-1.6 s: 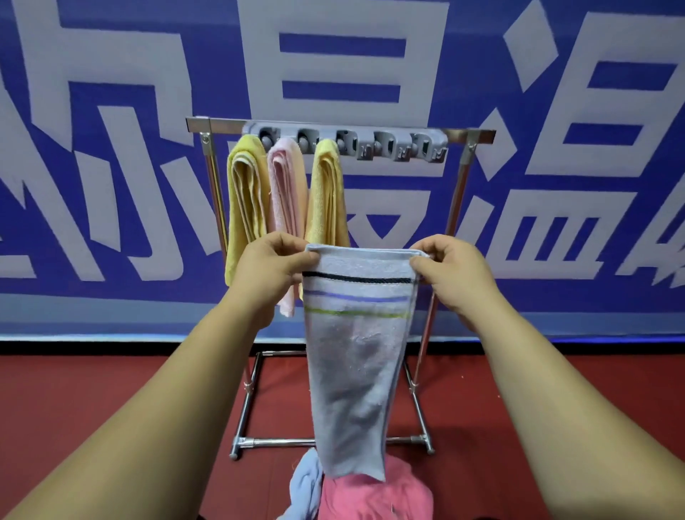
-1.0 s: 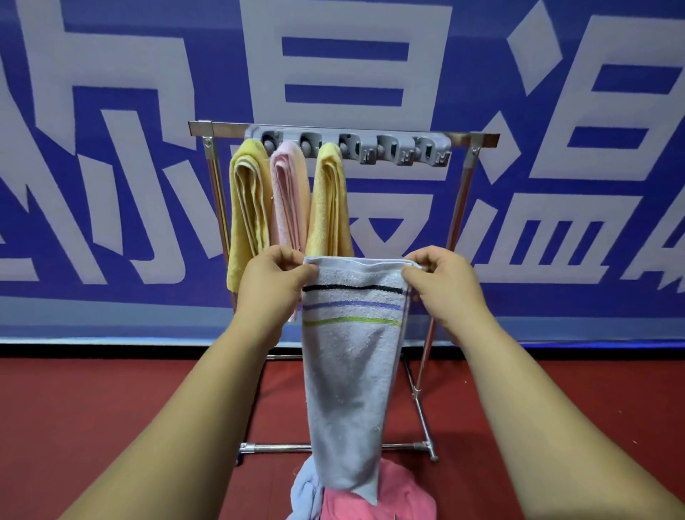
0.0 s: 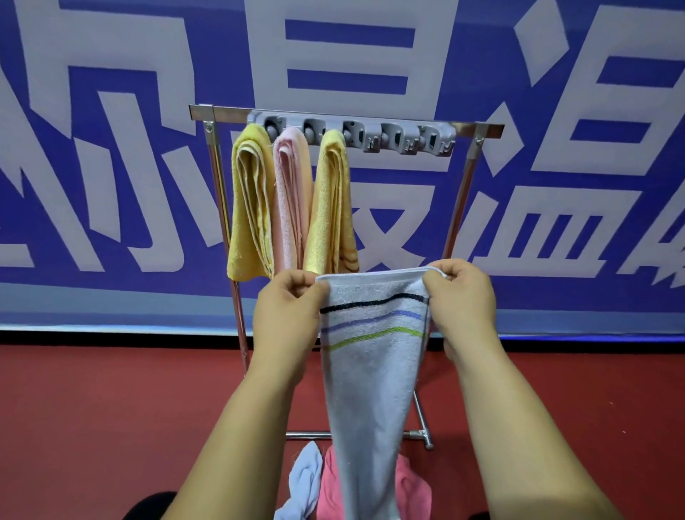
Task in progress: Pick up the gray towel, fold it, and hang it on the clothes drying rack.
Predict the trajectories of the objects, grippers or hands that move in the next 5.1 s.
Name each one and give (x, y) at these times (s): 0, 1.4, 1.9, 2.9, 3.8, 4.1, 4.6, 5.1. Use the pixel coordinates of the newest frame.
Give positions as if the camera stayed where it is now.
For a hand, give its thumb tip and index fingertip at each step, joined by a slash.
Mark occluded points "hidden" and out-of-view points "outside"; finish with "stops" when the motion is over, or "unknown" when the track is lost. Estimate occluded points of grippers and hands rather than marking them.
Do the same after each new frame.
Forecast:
gray striped towel: (369, 386) (375, 405) (380, 400) (370, 399) (364, 353) (369, 335) (395, 300) (372, 423)
left hand: (325, 285)/(323, 287) (362, 310)/(360, 313) (378, 302)/(378, 306) (356, 307)/(347, 284) (376, 289)/(380, 270) (368, 285)/(360, 273) (374, 300)/(366, 294) (372, 358)/(378, 361)
right hand: (433, 277)/(424, 272) (412, 302)/(421, 310) (386, 298)/(391, 310) (387, 306)/(374, 299) (406, 217)/(402, 198) (404, 169)/(413, 151) (434, 112)/(447, 90) (405, 348)/(401, 367)

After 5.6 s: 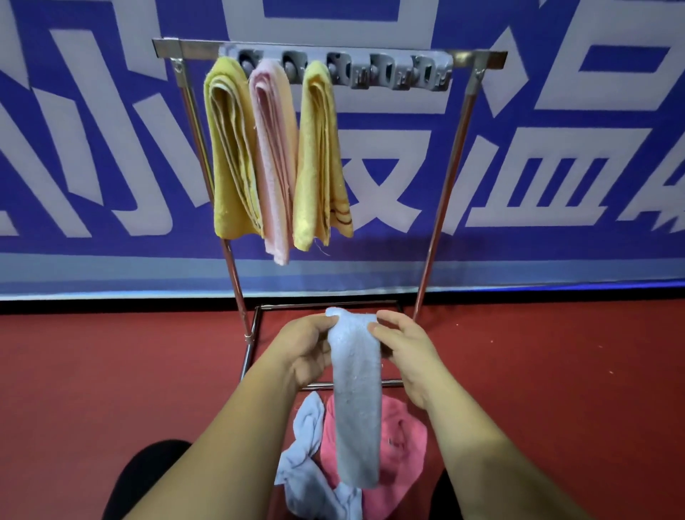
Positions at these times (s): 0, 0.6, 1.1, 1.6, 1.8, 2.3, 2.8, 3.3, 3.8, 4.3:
gray striped towel: (356, 386) (369, 327) (360, 346) (358, 333) (375, 336) (372, 330) (366, 324) (355, 283) (372, 201) (383, 198)
left hand: (337, 323)/(349, 325) (352, 287)/(360, 277) (362, 297)/(369, 284) (354, 280)/(360, 270) (356, 292)/(362, 283) (351, 280)/(357, 275) (357, 274)/(360, 263) (374, 224)/(391, 226) (354, 119)/(373, 115) (383, 63)/(392, 38)
right hand: (369, 328)/(374, 315) (369, 284)/(377, 259) (382, 276)/(388, 253) (372, 276)/(380, 249) (376, 274)/(384, 247) (383, 266)/(390, 243) (389, 258)/(399, 238) (388, 201)/(379, 194) (398, 105)/(383, 78) outside

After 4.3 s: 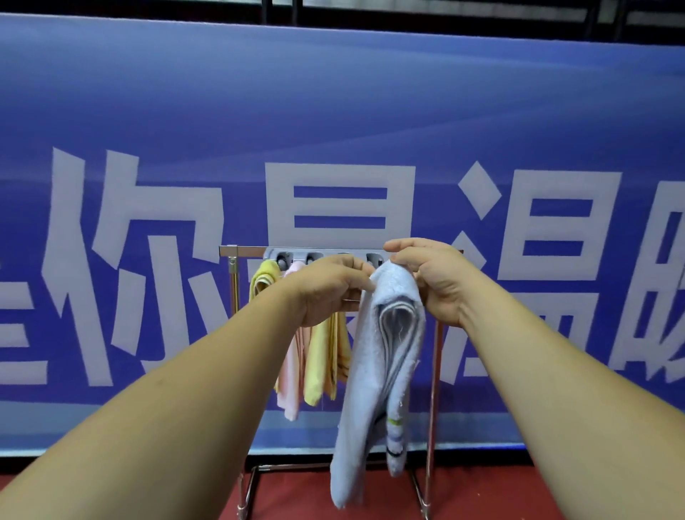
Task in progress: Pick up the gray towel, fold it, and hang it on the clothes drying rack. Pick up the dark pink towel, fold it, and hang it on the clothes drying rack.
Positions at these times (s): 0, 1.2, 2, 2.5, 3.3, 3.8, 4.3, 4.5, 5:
gray striped towel: (379, 370) (365, 311) (360, 328) (362, 357) stops
left hand: (373, 292)/(377, 282) (349, 259)/(354, 256) (354, 265)/(352, 263) (345, 271)/(331, 242) (324, 346)/(294, 309) (349, 477)/(323, 456) outside outside outside
right hand: (392, 262)/(384, 251) (376, 259)/(373, 261) (372, 270)/(371, 271) (353, 259)/(371, 249) (382, 343)/(410, 315) (384, 473)/(404, 453) outside outside outside

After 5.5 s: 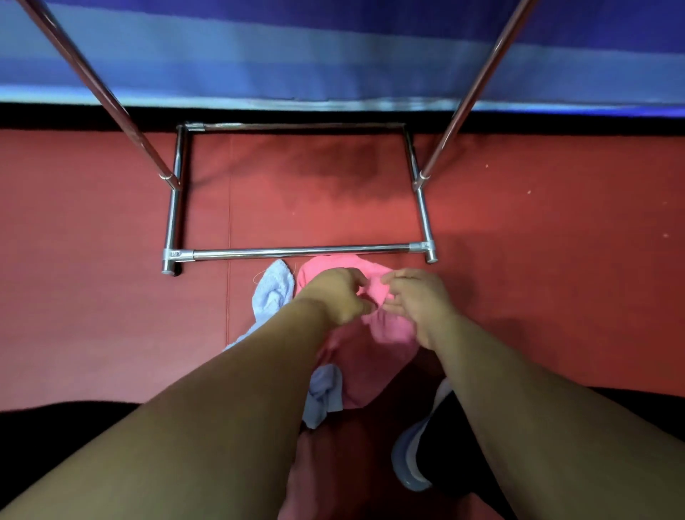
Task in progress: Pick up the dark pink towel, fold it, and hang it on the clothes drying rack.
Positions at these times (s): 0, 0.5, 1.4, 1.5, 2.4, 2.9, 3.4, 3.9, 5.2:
dark pink towel: (369, 332) (525, 499) hidden hidden hidden hidden hidden hidden hidden
left hand: (373, 307)/(365, 285) (466, 212)/(457, 194) unknown
right hand: (391, 292)/(381, 284) (498, 199)/(496, 176) unknown

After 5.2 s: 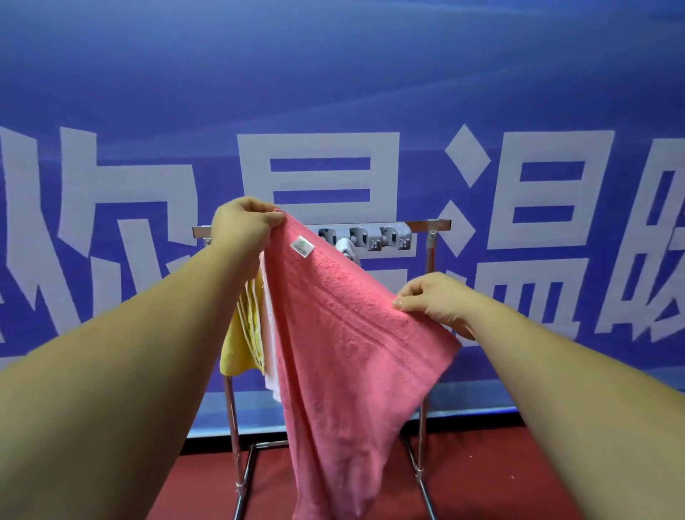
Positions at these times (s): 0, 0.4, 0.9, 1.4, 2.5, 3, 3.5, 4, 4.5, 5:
dark pink towel: (348, 359) (333, 364) (335, 383) (360, 432) (349, 483) (357, 480) (352, 476) (353, 488) (356, 468) (354, 422)
left hand: (282, 214)/(280, 213) (264, 224)/(261, 223) (274, 258)/(269, 257) (330, 322)/(327, 320) (351, 365)/(354, 365) (354, 370)/(360, 364) (348, 375)/(359, 363) (364, 381)/(362, 371) (348, 412)/(323, 405) (308, 323)/(298, 318)
right hand: (393, 306)/(397, 313) (418, 333)/(417, 336) (406, 290)/(404, 279) (384, 326)/(379, 318) (357, 361)/(367, 353) (361, 364)/(369, 358) (360, 362)/(368, 354) (363, 363)/(366, 344) (391, 352)/(392, 337) (392, 309)/(399, 301)

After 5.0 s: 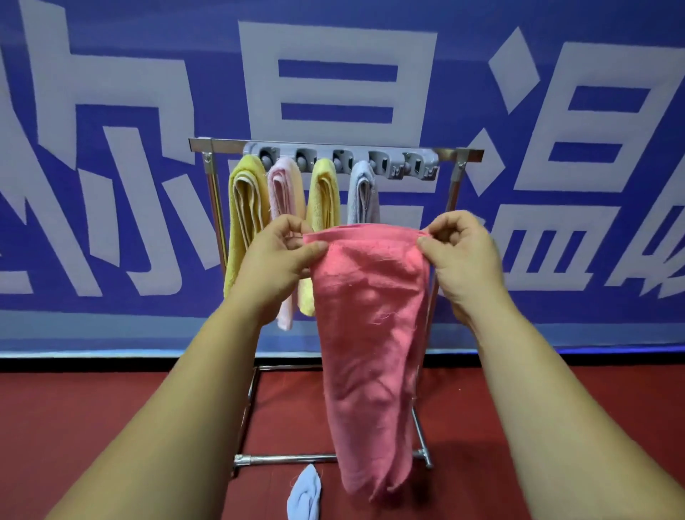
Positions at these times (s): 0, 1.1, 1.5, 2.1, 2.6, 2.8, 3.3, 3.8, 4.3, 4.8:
dark pink towel: (369, 354) (337, 299) (344, 306) (335, 305) (339, 307) (344, 311) (362, 341) (364, 355) (351, 355) (361, 335)
left hand: (323, 250)/(312, 242) (296, 147)/(287, 135) (306, 170)/(293, 155) (302, 166)/(292, 156) (300, 163)/(295, 155) (304, 178)/(299, 175) (331, 229)/(327, 226) (358, 241)/(354, 239) (348, 239)/(363, 234) (356, 230)/(345, 225)
right hand: (418, 240)/(429, 230) (399, 171)/(399, 162) (406, 184)/(411, 165) (404, 176)/(404, 158) (407, 172)/(407, 154) (410, 188)/(407, 165) (394, 221)/(393, 200) (368, 231)/(371, 217) (358, 243)/(362, 223) (378, 224)/(380, 195)

